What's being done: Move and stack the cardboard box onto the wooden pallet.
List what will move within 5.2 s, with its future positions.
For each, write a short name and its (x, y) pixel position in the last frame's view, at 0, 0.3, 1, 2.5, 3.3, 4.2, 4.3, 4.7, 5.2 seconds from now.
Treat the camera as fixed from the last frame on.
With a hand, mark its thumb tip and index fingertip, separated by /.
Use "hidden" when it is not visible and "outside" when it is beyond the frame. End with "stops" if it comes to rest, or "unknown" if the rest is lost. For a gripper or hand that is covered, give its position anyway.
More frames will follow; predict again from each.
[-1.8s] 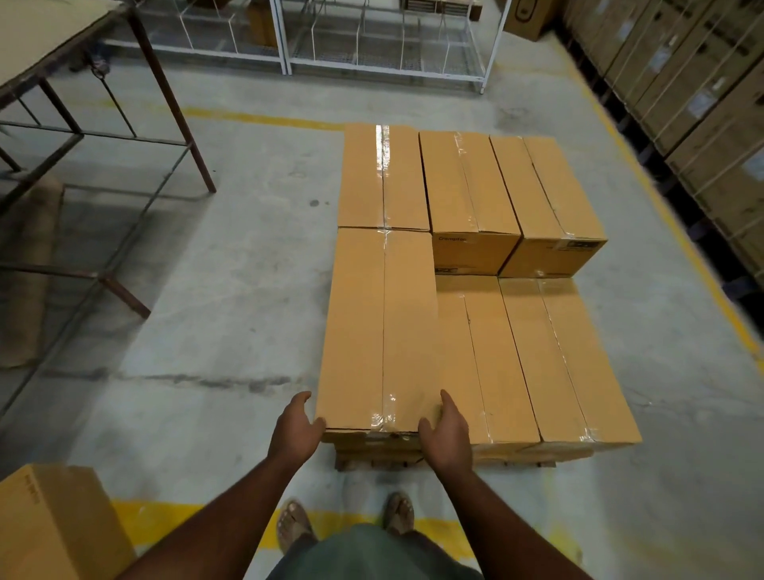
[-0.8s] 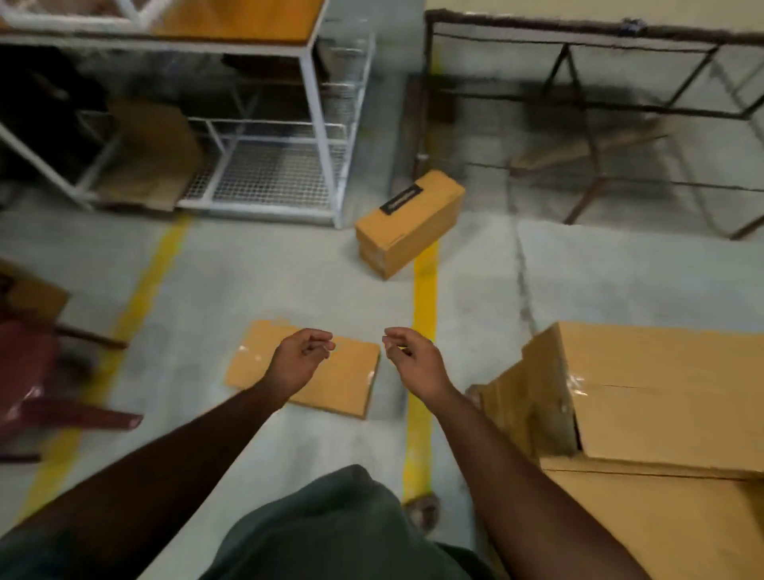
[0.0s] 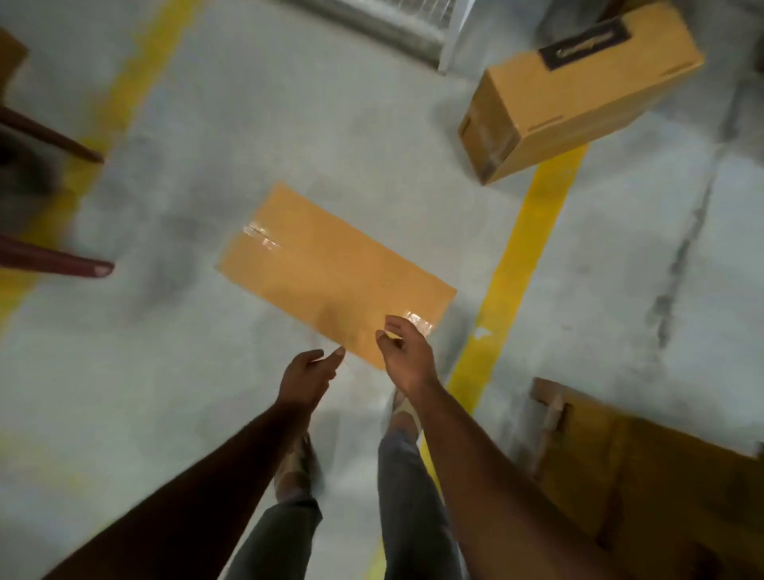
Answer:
taped brown cardboard box: (337, 275) (326, 280) (336, 326) outside outside outside outside outside outside
left hand: (347, 347)/(328, 355) (380, 332)/(369, 351) (225, 398)/(236, 366) unknown
right hand: (375, 332)/(379, 320) (397, 310)/(422, 275) (353, 404)/(378, 374) unknown

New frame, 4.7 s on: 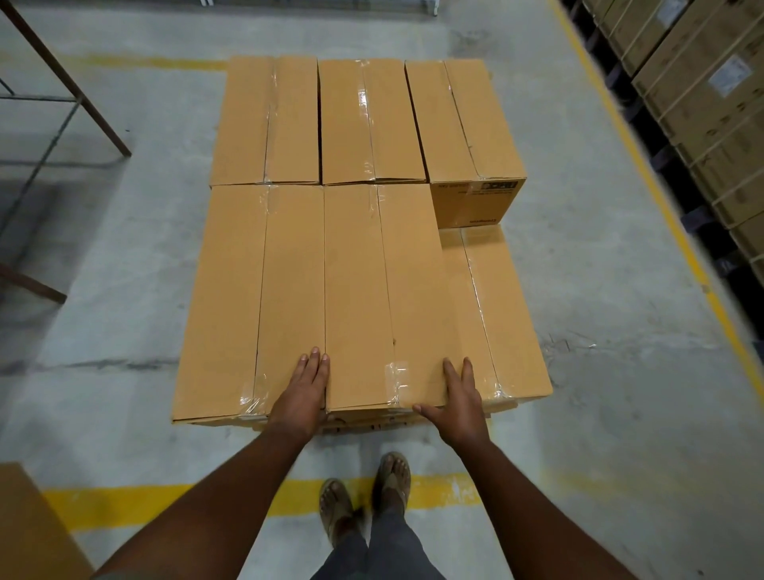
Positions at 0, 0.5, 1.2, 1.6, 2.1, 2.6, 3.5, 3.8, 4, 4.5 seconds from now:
brown Crompton cardboard box: (31, 532) (31, 532) (31, 532) (31, 532) (31, 532) (2, 544) (55, 521) (12, 539) (28, 537) (116, 504)
left hand: (325, 409)/(321, 349) (341, 396)/(320, 357) outside/(19, 572) outside outside outside outside outside outside unknown
right hand: (415, 408)/(446, 361) (399, 396)/(407, 365) (66, 558)/(50, 546) outside outside outside outside outside outside outside

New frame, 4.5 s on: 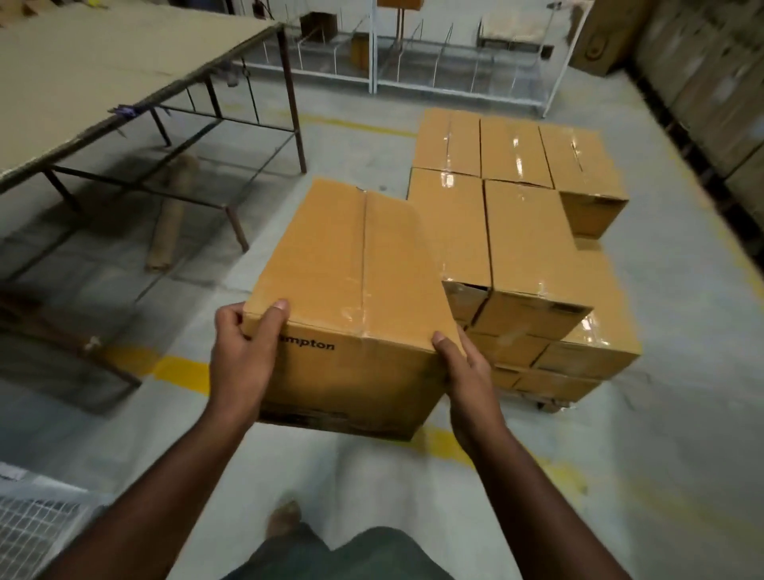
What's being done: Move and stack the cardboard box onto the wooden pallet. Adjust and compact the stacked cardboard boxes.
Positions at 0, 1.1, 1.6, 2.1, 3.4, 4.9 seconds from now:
brown Crompton cardboard box: (356, 299) (599, 183) (666, 243) (608, 299) (590, 275) (614, 295)
left hand: (276, 302)/(260, 311) (674, 189)/(643, 182) outside/(714, 246) (682, 306)/(641, 293) (584, 308)/(579, 284) (595, 375)/(578, 352)
right hand: (437, 333)/(446, 321) outside outside (746, 324)/(735, 308) (646, 320)/(660, 296) (658, 366)/(651, 348)

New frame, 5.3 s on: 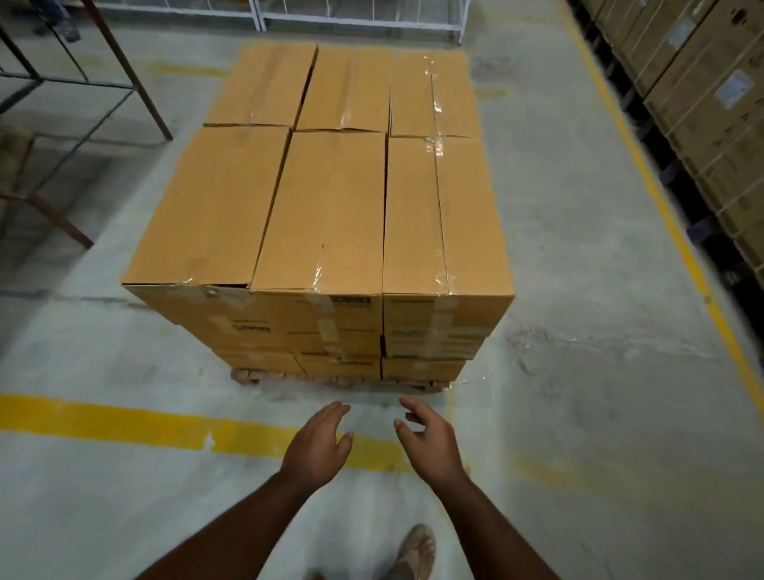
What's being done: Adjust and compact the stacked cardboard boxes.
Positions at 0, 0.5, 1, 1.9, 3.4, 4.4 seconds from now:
left hand: (351, 430)/(347, 402) (367, 387)/(362, 390) (373, 365)/(370, 372) (377, 364)/(373, 366) (370, 373)/(365, 355) (310, 359)/(293, 351)
right hand: (398, 421)/(400, 398) (383, 385)/(383, 383) (390, 368)/(392, 370) (400, 368)/(402, 366) (414, 375)/(449, 361) (358, 382)/(379, 354)

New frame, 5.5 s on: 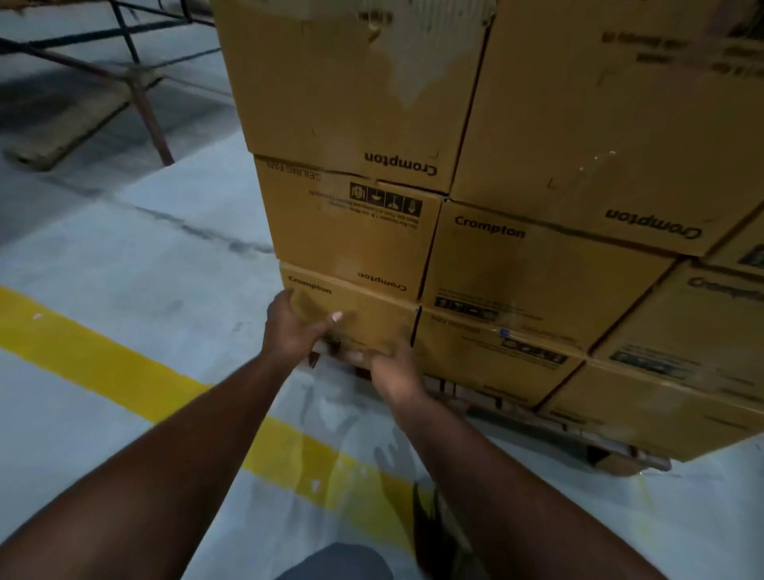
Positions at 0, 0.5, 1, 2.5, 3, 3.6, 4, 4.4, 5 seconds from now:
left hand: (343, 312)/(303, 289) (334, 267)/(289, 242) (323, 274)/(286, 244) (413, 308)/(333, 278) (430, 314)/(347, 283) (539, 276)/(515, 152) (491, 266)/(444, 168) (490, 279)/(442, 183) (487, 280)/(480, 182)
right hand: (356, 345)/(396, 319) (376, 320)/(425, 288) (376, 311)/(423, 286) (399, 345)/(430, 325) (422, 341)/(460, 319) (659, 260)/outside (650, 258)/(729, 233) (637, 273)/(725, 253) (638, 280)/(737, 245)

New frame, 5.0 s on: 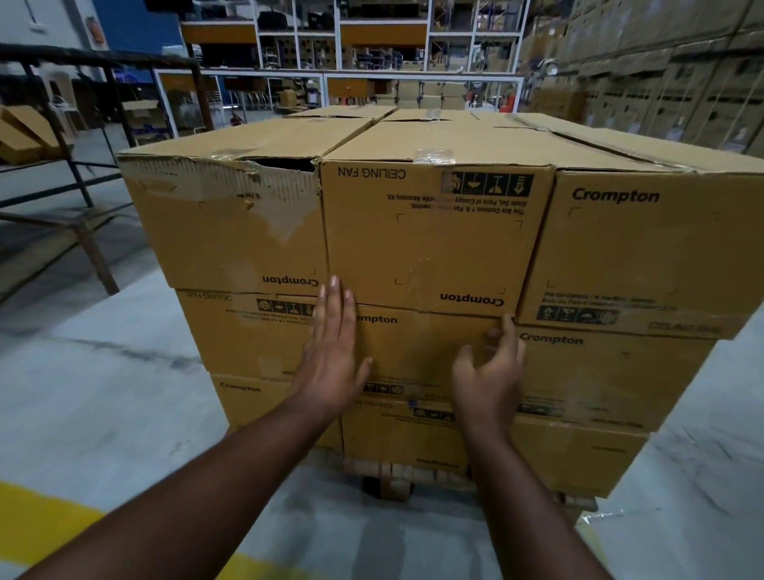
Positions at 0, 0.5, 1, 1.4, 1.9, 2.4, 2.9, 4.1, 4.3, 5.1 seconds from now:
left hand: (370, 361)/(342, 289) (479, 381)/(511, 310) (477, 379)/(510, 313) (472, 365)/(479, 296) (248, 328)/(259, 276) outside outside (162, 43)/(179, 45) (206, 53)/(221, 54) (266, 123)/(308, 114)
right hand: (468, 344)/(519, 308) (487, 356)/(554, 300) (496, 359)/(552, 299) (466, 358)/(486, 298) (366, 335)/(344, 288) outside outside (171, 31)/(177, 35) (207, 44)/(218, 48) (268, 135)/(283, 119)

